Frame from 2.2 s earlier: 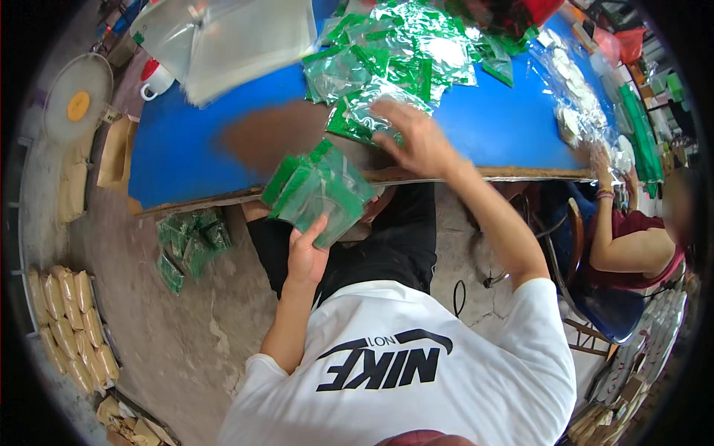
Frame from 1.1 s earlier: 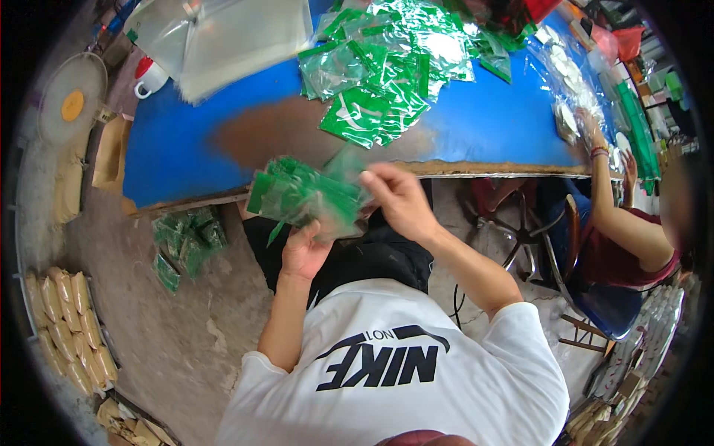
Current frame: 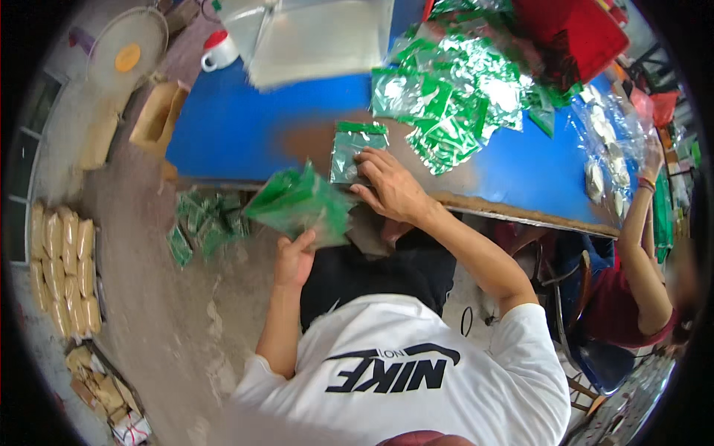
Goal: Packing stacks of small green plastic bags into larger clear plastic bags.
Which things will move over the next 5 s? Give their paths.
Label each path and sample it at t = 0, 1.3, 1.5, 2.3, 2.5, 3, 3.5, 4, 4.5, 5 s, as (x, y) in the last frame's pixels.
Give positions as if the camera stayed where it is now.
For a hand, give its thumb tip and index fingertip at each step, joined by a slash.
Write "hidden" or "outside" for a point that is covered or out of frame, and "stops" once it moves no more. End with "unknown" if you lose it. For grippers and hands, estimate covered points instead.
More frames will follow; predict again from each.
stack of small green plastic bags: (301, 205) (319, 199) (306, 203) (308, 199) (319, 196) (296, 206) (320, 184) (331, 182) (321, 207) (328, 213)
left hand: (312, 234)/(303, 210) (320, 227)/(320, 205) (308, 230)/(311, 207) (311, 235)/(314, 213) (310, 230)/(314, 208) (285, 244)/(294, 218) (313, 224)/(315, 199) (320, 225)/(322, 201) (308, 240)/(326, 211) (313, 245)/(335, 219)
right hand: (353, 197)/(358, 167) (379, 175)/(391, 123) (376, 207)/(378, 179) (359, 193)/(362, 187) (372, 119)/(402, 96) (362, 148)/(366, 143) (431, 131)/(408, 140) (385, 179)/(393, 177) (425, 144)/(436, 125) (454, 177)/(447, 153)

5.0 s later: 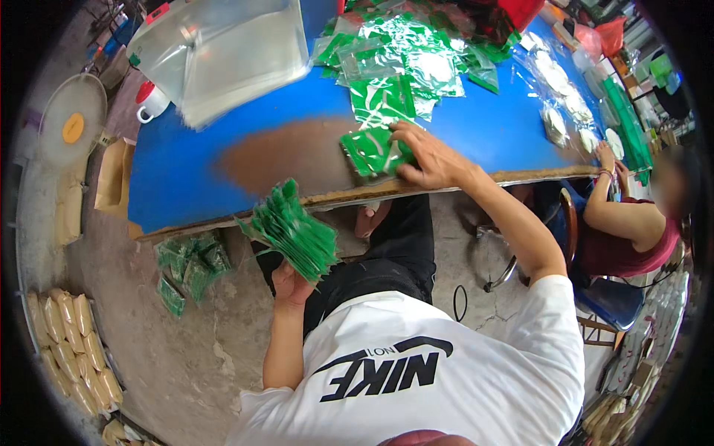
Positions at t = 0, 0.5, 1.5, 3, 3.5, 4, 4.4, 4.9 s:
stack of small green plastic bags: (290, 231) (308, 213) (277, 177) (293, 124) (296, 137) (334, 198) (294, 207) (311, 212)
left hand: (284, 266)/(299, 234) (295, 256)/(310, 220) (282, 217)/(276, 185) (305, 155)/(286, 115) (312, 164)/(304, 141) (333, 225)/(331, 180) (287, 233)/(290, 212) (305, 234)/(308, 217)
right hand: (407, 162)/(392, 140) (358, 185)/(359, 184) (325, 204)/(330, 139) (306, 163)/(319, 113) (308, 166)/(323, 94) (319, 173)/(331, 159) (368, 107)/(383, 73) (433, 85)/(447, 72)

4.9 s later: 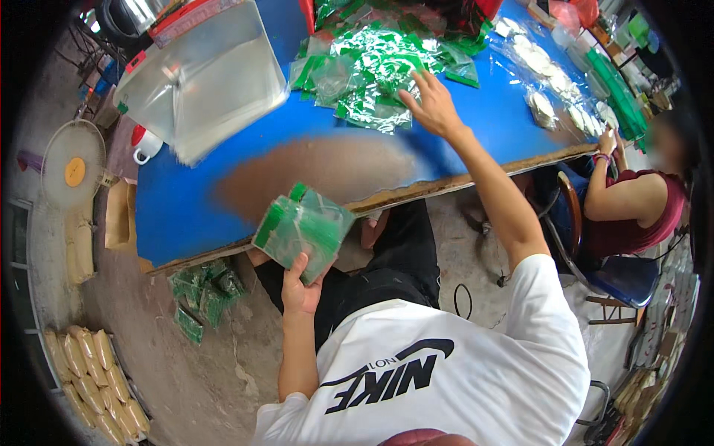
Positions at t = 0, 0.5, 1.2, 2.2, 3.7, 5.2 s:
stack of small green plastic bags: (303, 233) (321, 221) (340, 219) (297, 149) (318, 161) (299, 187)
left hand: (300, 255)/(302, 238) (317, 250)/(316, 233) (326, 255)/(340, 226) (320, 193)/(294, 153) (321, 192)/(293, 153) (233, 186)/(249, 156)
right hand: (401, 91)/(414, 74) (370, 124)/(372, 99) (369, 208)/(368, 203) (339, 191)/(339, 112) (333, 181)/(330, 141) (294, 192)/(301, 153)

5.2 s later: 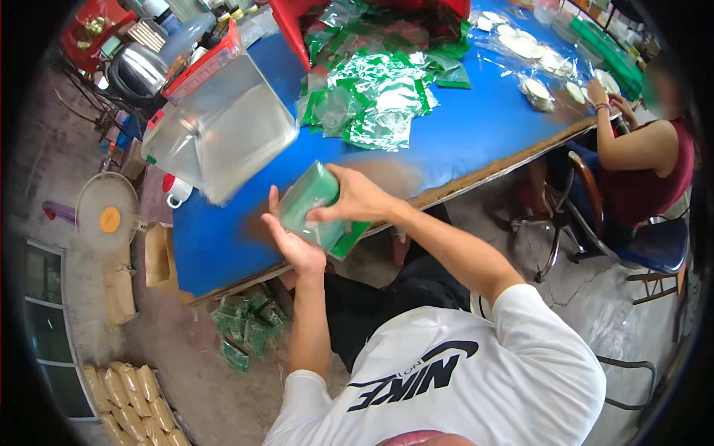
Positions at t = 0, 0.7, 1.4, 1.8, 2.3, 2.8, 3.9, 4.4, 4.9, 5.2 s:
stack of small green plastic bags: (320, 210) (356, 200) (362, 179) (385, 175) (360, 184) (351, 188) (343, 214) (330, 212) (318, 213) (305, 214)
large clear plastic bag: hidden hidden (243, 137) (253, 135) (283, 195) (339, 194) (360, 216) (361, 215) (347, 216) (328, 217)
left hand: (261, 214)/(273, 188) (306, 177)/(310, 165) (240, 149)/(242, 153) (234, 132)/(231, 143) (289, 159)/(283, 174) (347, 174)/(336, 187) (362, 137)/(328, 67) (263, 224)/(295, 199) (266, 227)/(297, 206) (283, 222)/(289, 216)
right hand: (315, 214)/(318, 180) (345, 195)/(342, 177) (374, 158)/(362, 164) (400, 153)/(385, 161) (355, 164)/(356, 154) (327, 167)/(327, 169) (317, 189)/(319, 183) (310, 197)/(317, 198) (321, 156)/(305, 194) (340, 158)/(300, 189)

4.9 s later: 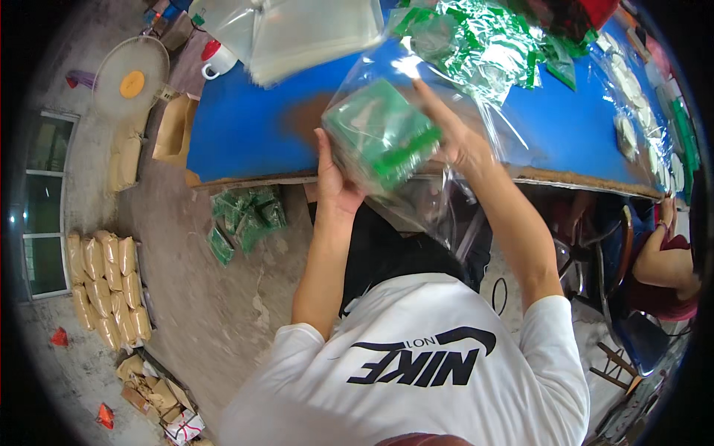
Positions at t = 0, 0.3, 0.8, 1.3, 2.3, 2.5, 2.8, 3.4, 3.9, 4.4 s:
stack of small green plastic bags: (382, 134) (365, 129) (347, 129) (333, 128) (353, 123) (351, 121) (342, 119) (326, 115) (266, 113) (260, 112)
large clear plastic bag: (413, 151) (389, 143) (374, 142) (371, 141) (390, 145) (386, 144) (374, 146) (353, 149) (289, 136) (281, 147)
stack of small green plastic bags: hidden hidden hidden hidden hidden hidden hidden hidden (421, 95) (376, 175)
left hand: (316, 127)/(358, 116) (335, 129)/(342, 124) (302, 144)/(321, 129) (307, 149)/(319, 135) (376, 128)/(384, 102) (379, 128)/(388, 99) unknown
right hand: (412, 74)/(374, 107) (433, 86)/(369, 99) (373, 111)/(340, 125) (380, 101)/(364, 118) (413, 183)/(401, 179) (391, 217)/(378, 215) (394, 263)/(378, 248) (436, 53)/(465, 24) (434, 97)/(444, 57) (411, 138)/(417, 100)

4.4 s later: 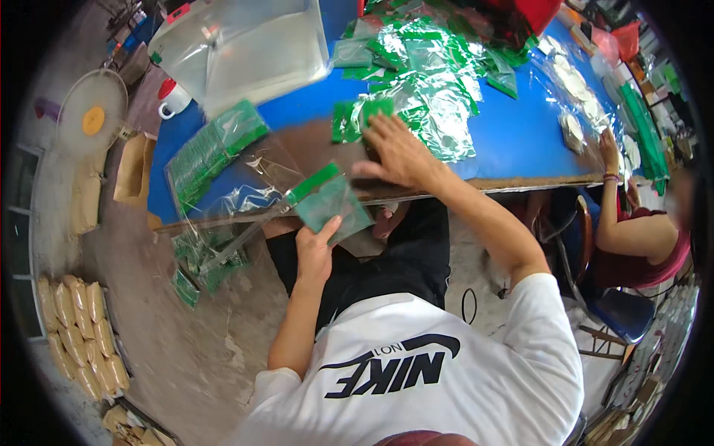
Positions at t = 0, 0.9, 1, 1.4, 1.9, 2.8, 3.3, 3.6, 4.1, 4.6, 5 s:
stack of small green plastic bags: (329, 204) (358, 212) (354, 203) (349, 212) (344, 203) (332, 210) (339, 210) (354, 203) (341, 210) (351, 197) (346, 203)
left hand: (337, 219)/(335, 208) (365, 237)/(363, 220) (364, 226)/(364, 214) (354, 235)/(354, 220) (354, 225)/(350, 211) (339, 233)/(332, 194) (344, 237)/(338, 213) (355, 226)/(352, 209) (347, 237)/(346, 218) (349, 223)/(348, 207) (332, 234)/(332, 216)
right hand: (359, 165)/(364, 127) (396, 206)/(403, 171) (393, 208)/(386, 185) (404, 223)/(414, 176) (386, 197)/(366, 182) (437, 167)/(420, 157) (439, 143)/(452, 121) (401, 188)/(394, 166) (401, 151)/(414, 116) (404, 189)/(390, 169) (397, 204)/(395, 217)

